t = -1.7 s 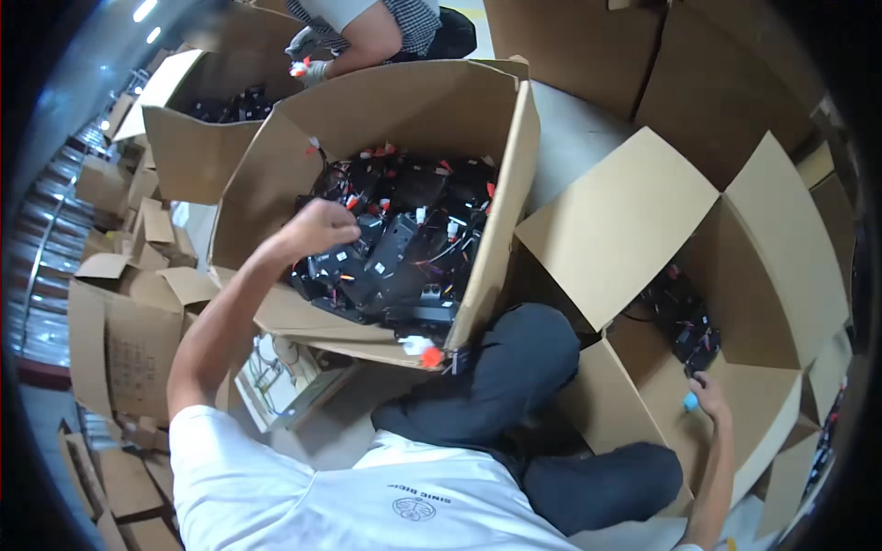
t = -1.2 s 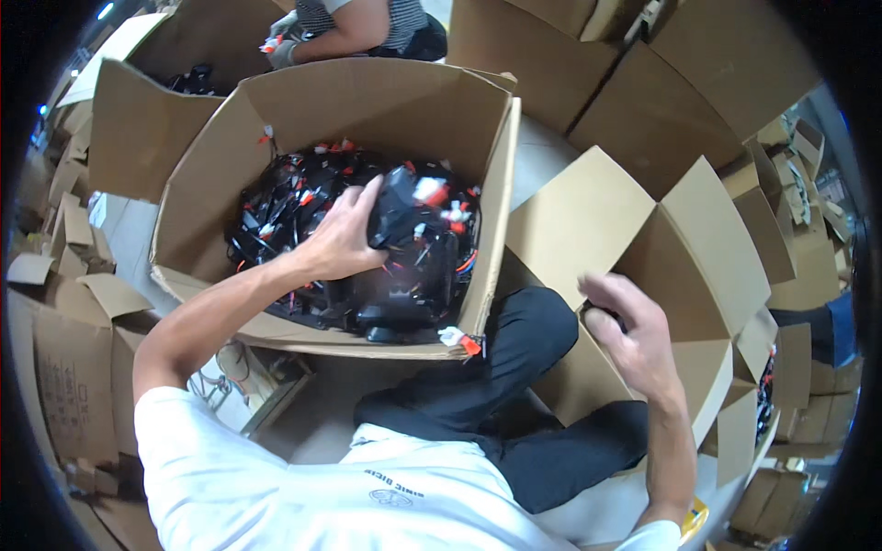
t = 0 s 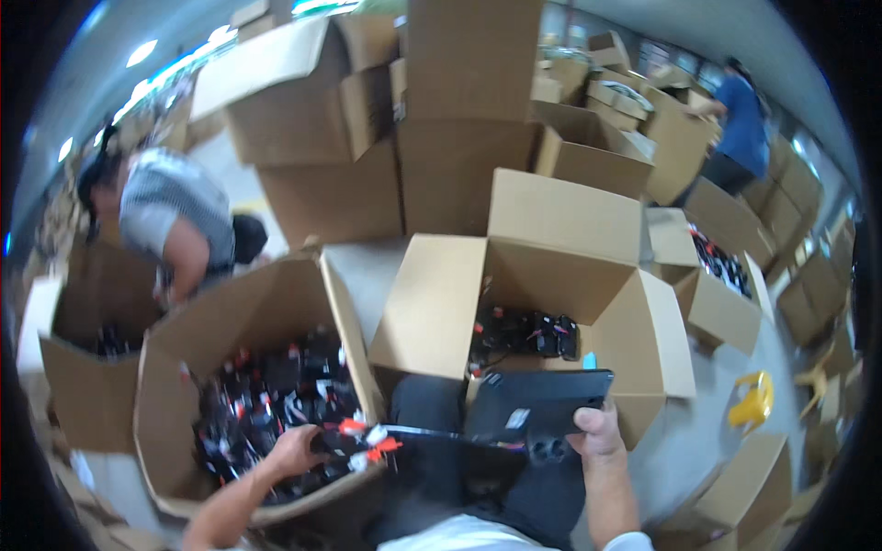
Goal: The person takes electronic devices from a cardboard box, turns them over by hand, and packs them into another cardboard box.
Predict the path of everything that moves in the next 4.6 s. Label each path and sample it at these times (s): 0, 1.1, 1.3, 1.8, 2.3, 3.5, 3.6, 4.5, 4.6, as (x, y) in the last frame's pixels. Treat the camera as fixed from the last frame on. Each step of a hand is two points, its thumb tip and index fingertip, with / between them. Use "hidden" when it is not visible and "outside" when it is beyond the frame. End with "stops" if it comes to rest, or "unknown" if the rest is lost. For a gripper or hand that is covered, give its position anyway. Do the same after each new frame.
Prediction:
black display unit with cable: (537, 406) (634, 466) (554, 496) (533, 491) (694, 285) (655, 266) (659, 263) hidden hidden
black display unit with cable: (338, 442) (565, 443) (507, 476) hidden hidden hidden hidden hidden hidden
black display unit with cable: hidden hidden hidden hidden hidden (559, 375) (581, 364) (574, 372) (574, 372)
left hand: (328, 455)/(322, 433) (565, 490)/(552, 435) (500, 492)/(495, 466) (462, 489)/(458, 456) (510, 326)/(509, 310) (545, 364)/(533, 373) (549, 331)/(545, 339) (621, 309)/(601, 291) (609, 301)/(594, 290)
right hand: (584, 415)/(574, 374) (612, 433)/(609, 422) (560, 471)/(555, 458) (539, 489)/(525, 464) (715, 310)/(699, 278) (671, 274)/(671, 274) (672, 272)/(674, 272) (822, 171)/(802, 135) (776, 155)/(763, 140)

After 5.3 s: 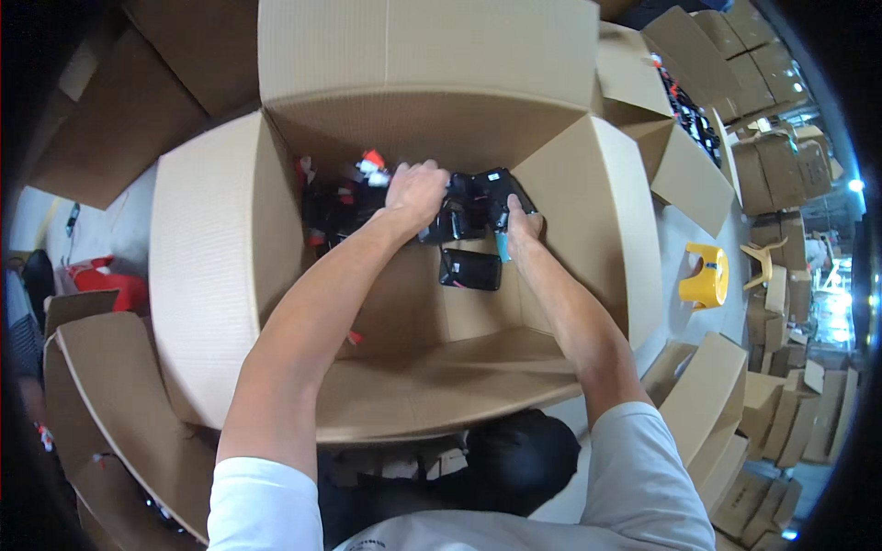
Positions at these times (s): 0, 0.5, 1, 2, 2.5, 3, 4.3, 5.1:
black display unit with cable: (470, 269) (471, 274) (454, 253) outside hidden outside hidden hidden
black display unit with cable: hidden hidden hidden (108, 449) hidden outside (518, 275) (506, 265)
left hand: (434, 192)/(440, 185) (451, 276)/(456, 260) (384, 281)/(404, 286) (116, 466)/(112, 456) unknown
right hand: (513, 193)/(515, 202) (513, 212)/(500, 224) (509, 205)/(441, 225) outside unknown

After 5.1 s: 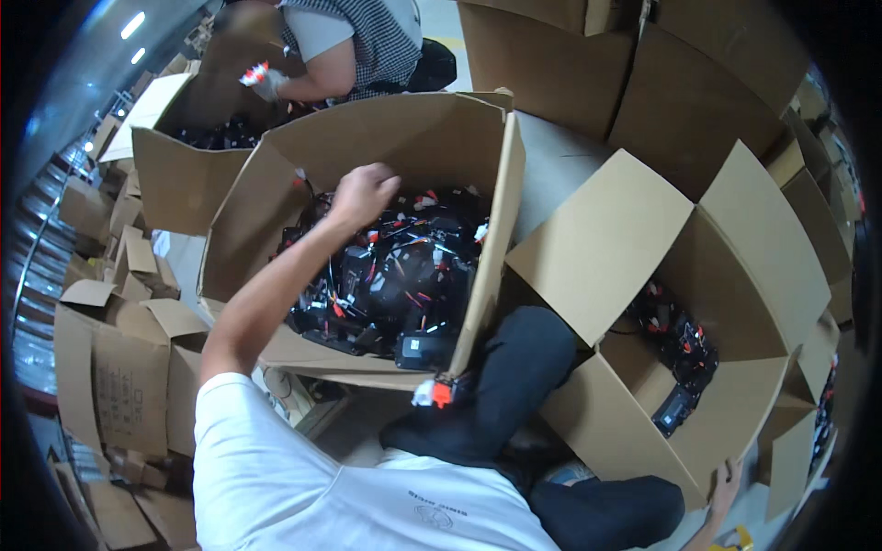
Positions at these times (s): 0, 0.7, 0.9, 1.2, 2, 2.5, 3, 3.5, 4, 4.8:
black display unit with cable: hidden (336, 267) (350, 315) (403, 413) (499, 440) (577, 514) (660, 525) hidden hidden (450, 492)
black display unit with cable: hidden hidden hidden hidden (347, 221) (504, 532) outside outside (641, 507) (495, 496)
left hand: (413, 192)/(404, 191) (319, 245)/(323, 228) (278, 266)/(306, 233) (359, 341)/(405, 283) (339, 262)/(345, 215) (483, 548)/(536, 542) outside/(648, 522) outside/(695, 515) (795, 393)/(773, 383) (419, 514)/(458, 525)
right hand: (729, 472)/(737, 463) (675, 427)/(683, 405) (515, 395)/(543, 306) (402, 499)/(478, 361) (582, 441)/(589, 401) (622, 486)/(581, 468) (648, 531)/(654, 498) outside (649, 535)/(651, 449) (520, 479)/(501, 472)

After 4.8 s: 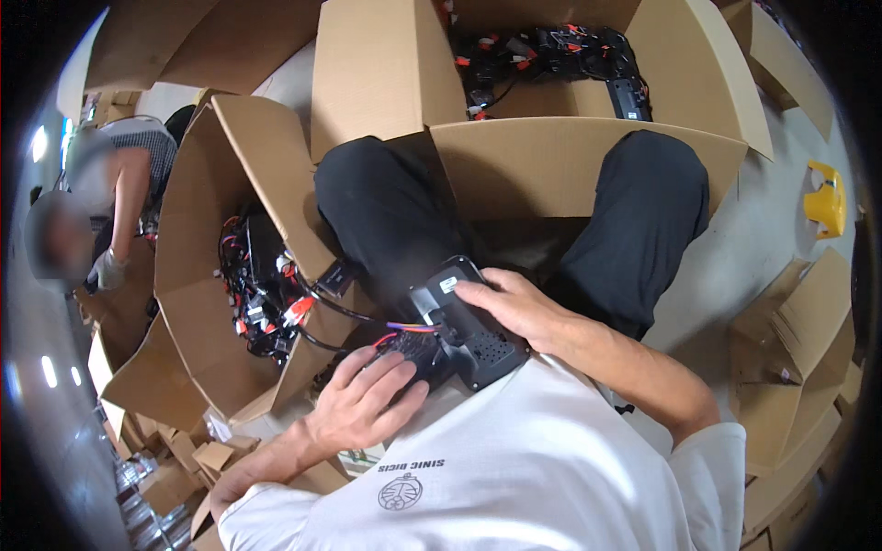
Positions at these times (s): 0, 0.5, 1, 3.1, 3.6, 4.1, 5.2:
black display unit with cable: (400, 358) (410, 357) (457, 348) hidden hidden hidden hidden
black display unit with cable: (470, 322) (470, 324) (428, 305) hidden hidden hidden (602, 92)
left hand: (409, 403)/(432, 383) (405, 385)/(412, 359) (435, 369)/(434, 347) unknown
right hand: (459, 285)/(460, 296) (462, 293)/(461, 273) (466, 286)/(481, 254) outside unknown

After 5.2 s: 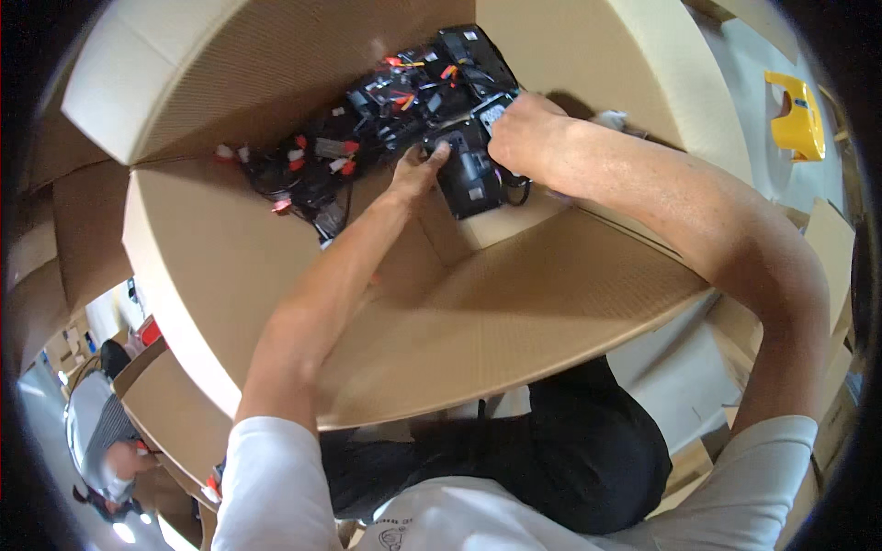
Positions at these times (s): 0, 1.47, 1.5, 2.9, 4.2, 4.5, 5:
left hand: (460, 148)/(454, 151) (148, 492)/(154, 470) (162, 505)/(170, 495) unknown
right hand: (533, 156)/(532, 154) (509, 148)/(504, 118) (498, 162)/(491, 132) outside outside/(344, 546) outside outside/(253, 471)

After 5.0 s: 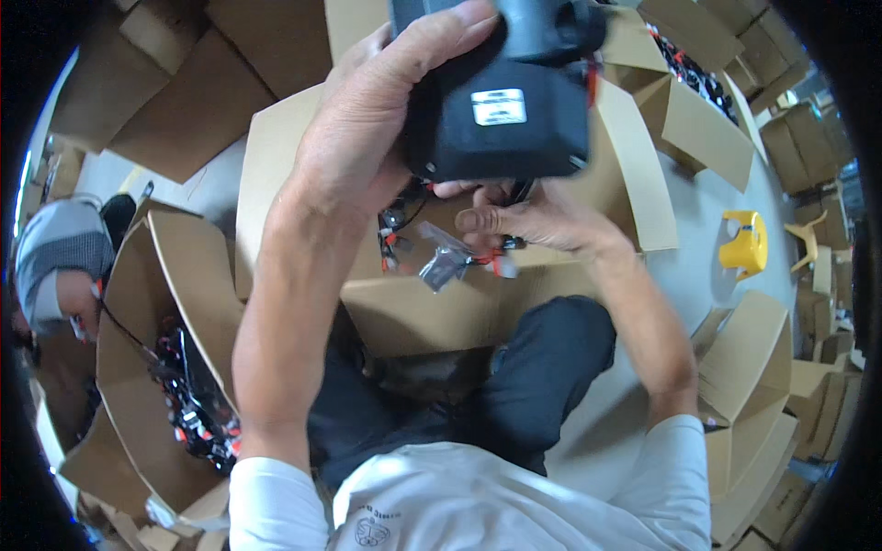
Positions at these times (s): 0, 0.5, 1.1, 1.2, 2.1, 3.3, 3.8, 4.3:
black display unit with cable: (496, 90) (463, 223) (351, 264) (301, 285) hidden hidden hidden hidden
black display unit with cable: hidden hidden hidden hidden (182, 393) (186, 383) (198, 400) hidden
black display unit with cable: hidden hidden hidden hidden hidden (251, 365) (227, 374) hidden
left hand: (462, 22)/(476, 42) (468, 219)/(462, 221) (428, 203)/(419, 198) (218, 248)/(228, 250) (185, 397)/(172, 392) (248, 389)/(245, 363) (231, 387)/(222, 374) (141, 529)/(100, 474)
right hand: (473, 231)/(462, 191) (527, 184)/(526, 187) (527, 192)/(521, 185) (532, 190)/(528, 177) (179, 399)/(160, 369) (111, 356)/(106, 266) (129, 367)/(123, 307) unknown

